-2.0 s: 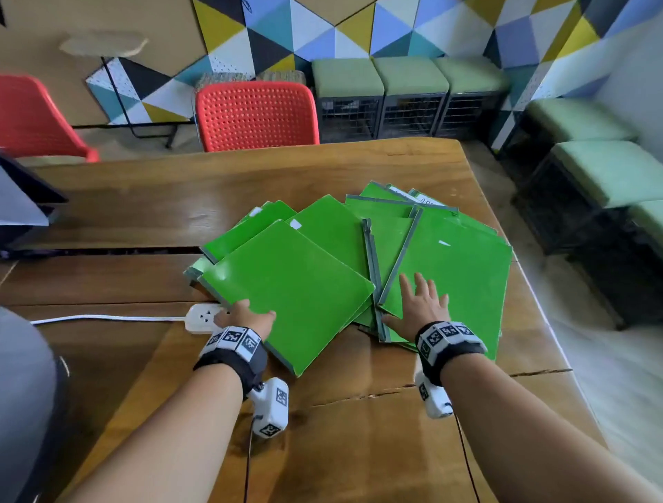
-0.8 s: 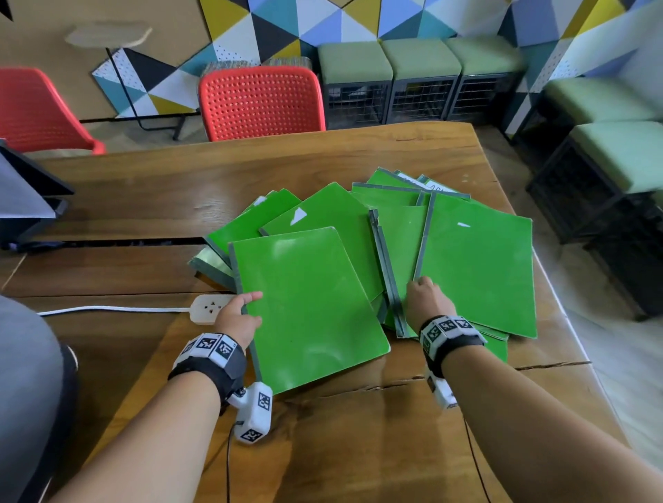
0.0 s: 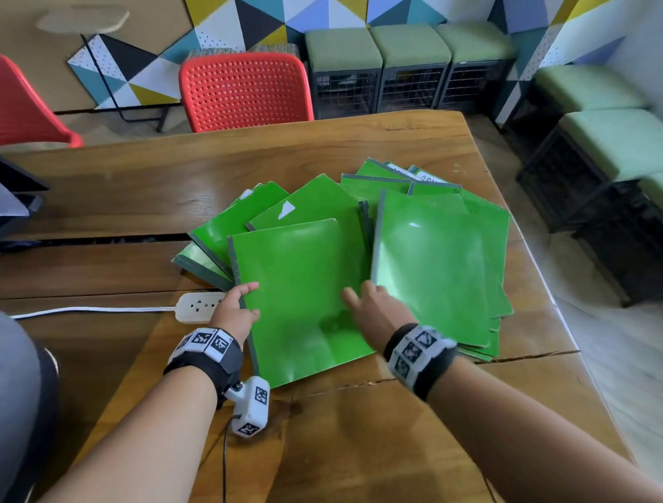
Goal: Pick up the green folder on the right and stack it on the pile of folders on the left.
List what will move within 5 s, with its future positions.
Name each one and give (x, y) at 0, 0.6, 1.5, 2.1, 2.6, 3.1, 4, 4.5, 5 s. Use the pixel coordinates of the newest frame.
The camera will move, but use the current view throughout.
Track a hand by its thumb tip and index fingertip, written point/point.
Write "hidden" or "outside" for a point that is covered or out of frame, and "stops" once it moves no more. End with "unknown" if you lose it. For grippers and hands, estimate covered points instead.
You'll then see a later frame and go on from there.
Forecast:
green folder with grey spine: (302, 299) (263, 292) (316, 373) (317, 392) (308, 387) (293, 405) (306, 375) (295, 365) (318, 397)
green folder with small white streak: (433, 268) (357, 311) (306, 300) hidden hidden hidden hidden hidden hidden
green folder with tiny white triangle: (491, 249) (440, 253) (410, 219) (311, 309) (297, 304) (253, 325) hidden hidden hidden
green folder with black speckles: hidden (490, 230) (490, 230) (490, 230) (447, 251) (343, 304) (278, 287) (258, 284) (334, 359)
green folder with torn white patch: (319, 205) (319, 205) (319, 205) (319, 205) (319, 205) (319, 205) (319, 205) (351, 203) (286, 299)
left hand: (256, 312)/(256, 282) (298, 324)/(239, 279) (257, 314)/(227, 289) (263, 316)/(221, 306) (245, 322)/(215, 303) (248, 318)/(227, 322) (233, 315)/(200, 306) (216, 311)/(189, 306) (246, 313)/(216, 320)
right hand: (363, 309)/(353, 301) (436, 288)/(453, 270) (477, 217)/(477, 205) (375, 297)/(381, 283) (378, 297)/(375, 279) (295, 366)/(305, 337) (375, 257)/(397, 234) (422, 224)/(421, 209) (367, 294)/(365, 297)

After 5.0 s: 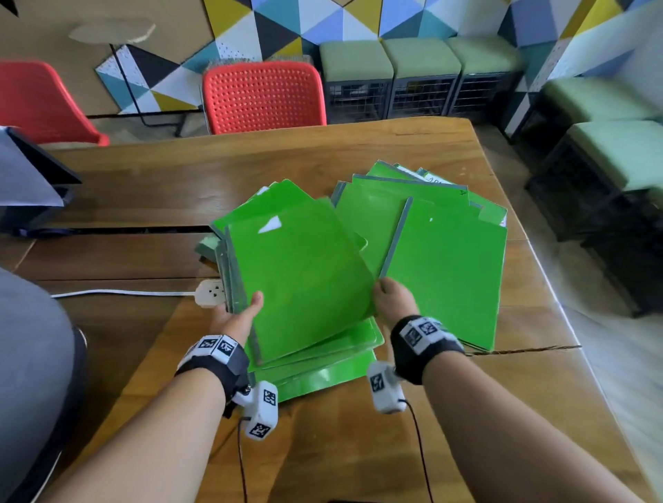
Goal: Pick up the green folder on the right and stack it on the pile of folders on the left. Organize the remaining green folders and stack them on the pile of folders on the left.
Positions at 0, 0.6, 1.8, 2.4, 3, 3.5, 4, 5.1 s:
green folder with torn white patch: (300, 278) (296, 298) hidden hidden hidden hidden hidden hidden
green folder with small white fleck: (445, 272) (446, 275) (309, 317) (304, 315) (282, 428) (267, 424) stops
bunch of glossy green folders: (267, 201) (267, 201) (267, 201) (267, 201) (267, 201) (267, 201) (267, 201) (263, 245)
green folder with black SECURITY label: (368, 218) (368, 218) (368, 218) (368, 218) (368, 218) (368, 218) (368, 218) (379, 285)
left hand: (261, 296)/(232, 304) (257, 328)/(222, 312) (261, 348)/(239, 330) (249, 341)/(219, 299) (216, 413)/(189, 398) (197, 391)/(184, 388) (278, 296)/(273, 299) (216, 304)/(191, 279)
right hand: (374, 283)/(372, 287) (378, 311)/(372, 287) (364, 349)/(381, 309) (382, 332)/(389, 274) (356, 406)/(354, 360) (334, 373)/(333, 365) (365, 300)/(361, 274) (388, 318)/(414, 293)

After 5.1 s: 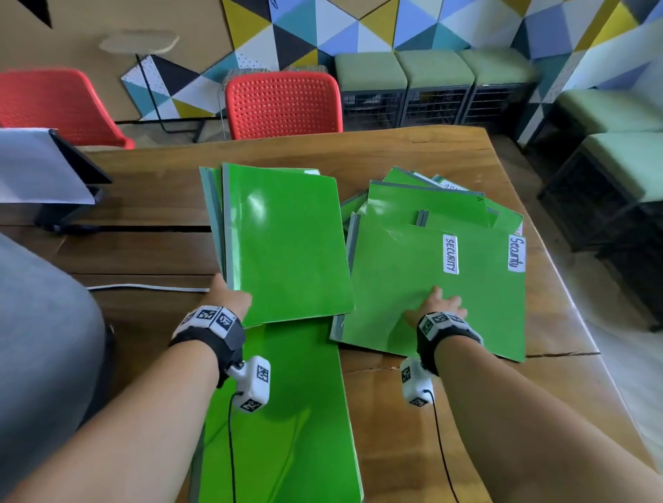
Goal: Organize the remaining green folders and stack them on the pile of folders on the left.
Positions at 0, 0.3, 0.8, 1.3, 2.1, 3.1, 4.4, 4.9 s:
bunch of glossy green folders: (285, 245) (276, 259) (269, 223) (367, 271) (445, 283) (391, 236) (308, 288) (291, 383)
green folder with black SECURITY label: (399, 285) (398, 293) (415, 271) (453, 272) hidden hidden hidden hidden
green folder with handwritten Security label: (490, 290) (490, 290) (490, 290) (490, 290) (442, 350) hidden hidden hidden
green folder labelled H.R: hidden (329, 243) (329, 243) (329, 243) (329, 243) (323, 218) hidden hidden
left hand: (241, 300)/(217, 275) (235, 317)/(208, 293) (236, 283)/(208, 263) (310, 294)/(293, 281) (396, 288)/(382, 274) (310, 279)/(305, 274) (228, 303)/(219, 297) (205, 407)/(203, 403)
right hand: (406, 319)/(432, 295) (406, 320)/(455, 292) (470, 285)/(470, 273) (442, 292)/(436, 282) (490, 298)/(504, 303) (438, 262)/(454, 244) (361, 297)/(376, 274) (356, 367)/(351, 371)

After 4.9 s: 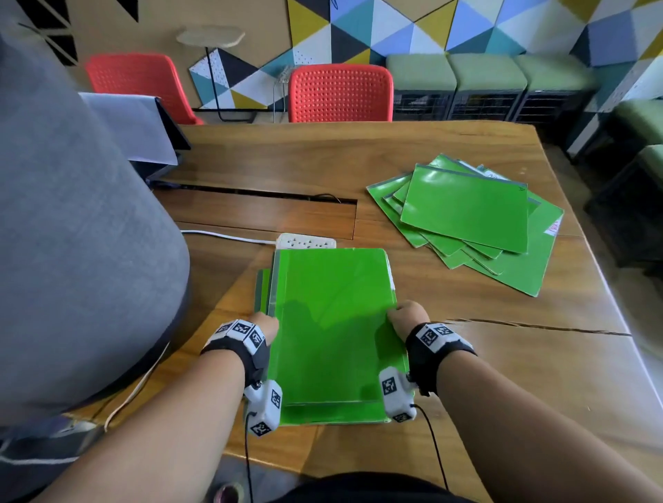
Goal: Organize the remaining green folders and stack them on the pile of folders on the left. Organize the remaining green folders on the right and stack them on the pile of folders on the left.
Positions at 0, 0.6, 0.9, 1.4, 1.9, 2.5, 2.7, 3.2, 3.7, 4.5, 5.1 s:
bunch of glossy green folders: (331, 327) (323, 342) (346, 348) stops
green folder marked A: (465, 208) (465, 208) (465, 208) (465, 208) (465, 208) (460, 230) (461, 255) (458, 267) (444, 241) (437, 198) (448, 263)
plain green folder: (445, 163) (445, 163) (445, 163) (445, 163) (445, 163) (445, 163) (445, 163) (445, 163) (486, 289) (506, 224) (471, 202)
green folder with black ADMIN label: (385, 195) (385, 195) (385, 195) (385, 195) (385, 195) (383, 209) (386, 227) (412, 213) (447, 194) stops
green folder with red ADMIN label: (531, 254) (531, 254) (531, 254) (531, 254) (531, 254) (544, 250) (558, 264) (585, 214) stops
left hand: (265, 326)/(262, 325) (271, 329)/(256, 333) (274, 306)/(258, 314) (384, 240)/(354, 215) (427, 232)/(410, 202) (424, 264)/(417, 239) (421, 287)/(413, 265) (427, 244)/(424, 217) (421, 204)/(408, 199) (411, 179)/(390, 163) (417, 245)/(397, 237)
right hand: (394, 313)/(388, 318) (384, 333)/(382, 311) (381, 320)/(391, 292) (471, 268)/(479, 253) (475, 253)/(497, 234) (478, 277)/(489, 257) (490, 302)/(495, 286) (500, 297)/(537, 287) (540, 244)/(544, 237) (536, 230)/(540, 222) (491, 265)/(502, 277)

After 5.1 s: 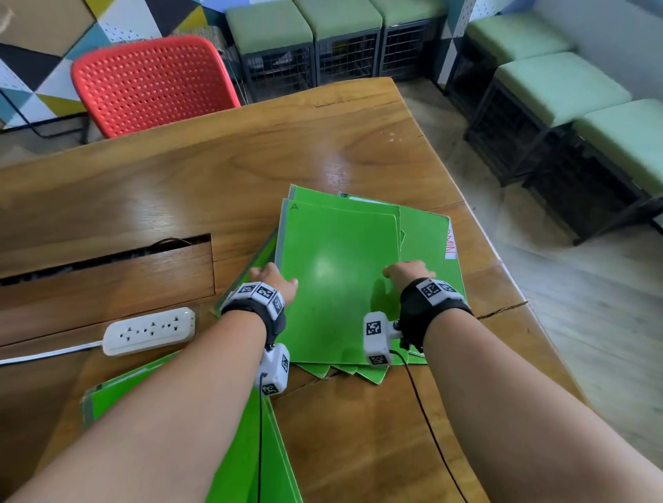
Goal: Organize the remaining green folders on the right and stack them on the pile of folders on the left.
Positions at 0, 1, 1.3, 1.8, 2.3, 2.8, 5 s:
green folder marked A: (338, 282) (374, 275) (382, 284) (309, 283) (364, 283) (366, 287) (344, 324)
plain green folder: (342, 201) (387, 187) (395, 199) (324, 198) (382, 202) (377, 199) (321, 228)
left hand: (293, 280)/(269, 273) (322, 273)/(303, 256) (329, 281)/(305, 254) (251, 272)/(231, 263) (305, 274)/(285, 255) (314, 289)/(291, 269) (285, 314)/(268, 304)
right hand: (382, 271)/(397, 277) (429, 270)/(439, 271) (431, 278)/(451, 271) (359, 285)/(375, 276) (411, 282)/(414, 284) (409, 277)/(432, 266) (386, 292)/(404, 262)

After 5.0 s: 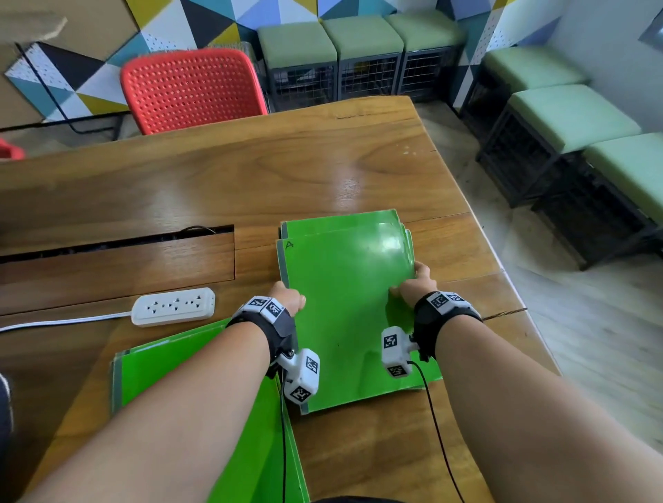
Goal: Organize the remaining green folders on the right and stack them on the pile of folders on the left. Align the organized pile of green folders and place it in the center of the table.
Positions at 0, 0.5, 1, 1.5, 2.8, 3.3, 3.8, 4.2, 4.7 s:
green folder marked A: (352, 316) (338, 217) (341, 242) (286, 273) hidden (219, 409) (185, 368) (195, 354) (198, 350)
plain green folder: (340, 221) (335, 130) hidden hidden hidden hidden hidden hidden hidden
left hand: (299, 301)/(283, 292) (286, 241)/(267, 194) (291, 263)/(270, 228) (211, 272)/(173, 243) unknown
right hand: (393, 289)/(412, 263) (398, 226)/(416, 183) (400, 250)/(411, 220) (347, 256)/(364, 234) unknown

